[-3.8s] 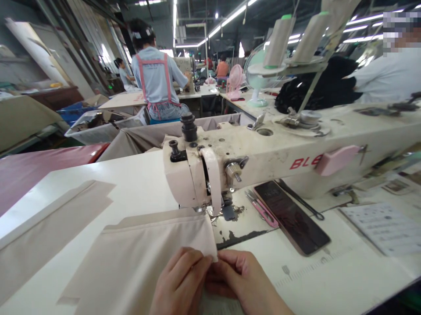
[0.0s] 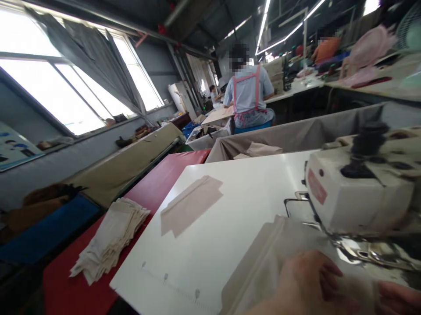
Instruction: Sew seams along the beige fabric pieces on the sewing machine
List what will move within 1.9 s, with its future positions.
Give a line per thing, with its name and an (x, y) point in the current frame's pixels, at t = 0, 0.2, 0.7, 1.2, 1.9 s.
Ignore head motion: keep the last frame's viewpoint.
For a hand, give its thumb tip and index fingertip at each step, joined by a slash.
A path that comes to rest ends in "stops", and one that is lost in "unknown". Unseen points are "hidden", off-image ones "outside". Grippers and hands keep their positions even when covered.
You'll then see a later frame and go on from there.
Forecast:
beige fabric piece with notched corners: (280, 271) (279, 267) (274, 268) (291, 259) (299, 283)

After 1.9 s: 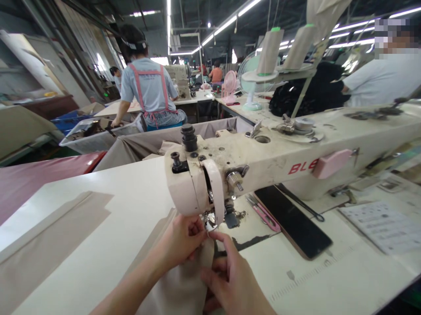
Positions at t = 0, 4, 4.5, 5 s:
beige fabric piece with notched corners: (174, 280) (171, 218) (167, 206) (152, 257)
left hand: (203, 231)/(201, 239) (194, 254)/(208, 249) (192, 223)/(197, 227) (188, 269)/(199, 247)
right hand: (202, 268)/(208, 237) (222, 252)/(207, 247) (228, 251)/(209, 235) (220, 296)/(207, 285)

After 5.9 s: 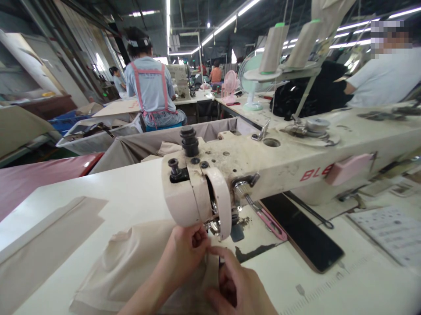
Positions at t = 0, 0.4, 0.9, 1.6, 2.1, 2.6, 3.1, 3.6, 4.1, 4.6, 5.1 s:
beige fabric piece with notched corners: (145, 267) (148, 277) (149, 275) (145, 270) (145, 273) (145, 259) (142, 254) (141, 254) (141, 257) (141, 259) (137, 259)
left hand: (205, 238)/(204, 247) (202, 235)/(204, 238) (201, 229)/(205, 235) (208, 285)/(221, 268) (213, 286)/(221, 263) (210, 254)/(214, 241) (201, 248)/(215, 246) (208, 249)/(215, 252) (204, 244)/(215, 246) stops
right hand: (216, 292)/(208, 248) (227, 283)/(211, 256) (224, 273)/(216, 271) (226, 268)/(223, 261) (235, 310)/(210, 279) (231, 274)/(209, 258) (235, 272)/(206, 245) (235, 274)/(207, 248) (239, 266)/(214, 253) (244, 265)/(215, 249) (239, 261)/(211, 245)

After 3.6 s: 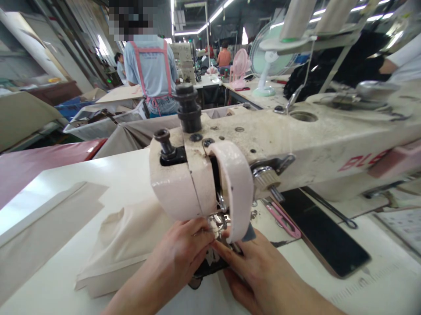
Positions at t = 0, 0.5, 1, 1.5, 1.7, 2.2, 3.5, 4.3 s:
beige fabric piece with notched corners: (137, 245) (137, 248) (136, 251) (132, 249) (135, 240) (133, 243) (132, 235) (134, 232)
left hand: (210, 243)/(218, 247) (206, 238)/(217, 240) (206, 237)/(216, 240) (206, 237)/(215, 242) (206, 230)/(210, 239) (205, 230)/(210, 237) (203, 220)/(208, 223) (202, 216)/(206, 213)
right hand: (239, 272)/(209, 242) (244, 263)/(216, 248) (250, 262)/(218, 244) (244, 258)/(214, 239) (243, 254)/(214, 231) (246, 251)/(221, 239) (243, 243)/(218, 228) (245, 252)/(220, 235)

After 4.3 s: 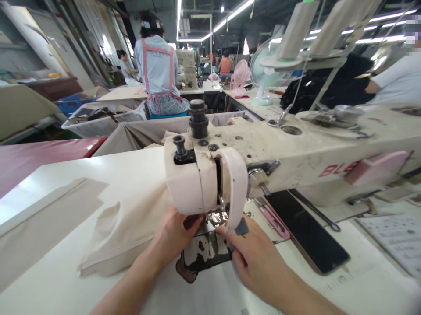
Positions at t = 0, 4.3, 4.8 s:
beige fabric piece with notched corners: (135, 227) (157, 281) (149, 281)
right hand: (238, 249)/(216, 234) (209, 265)/(206, 265) outside/(169, 304)

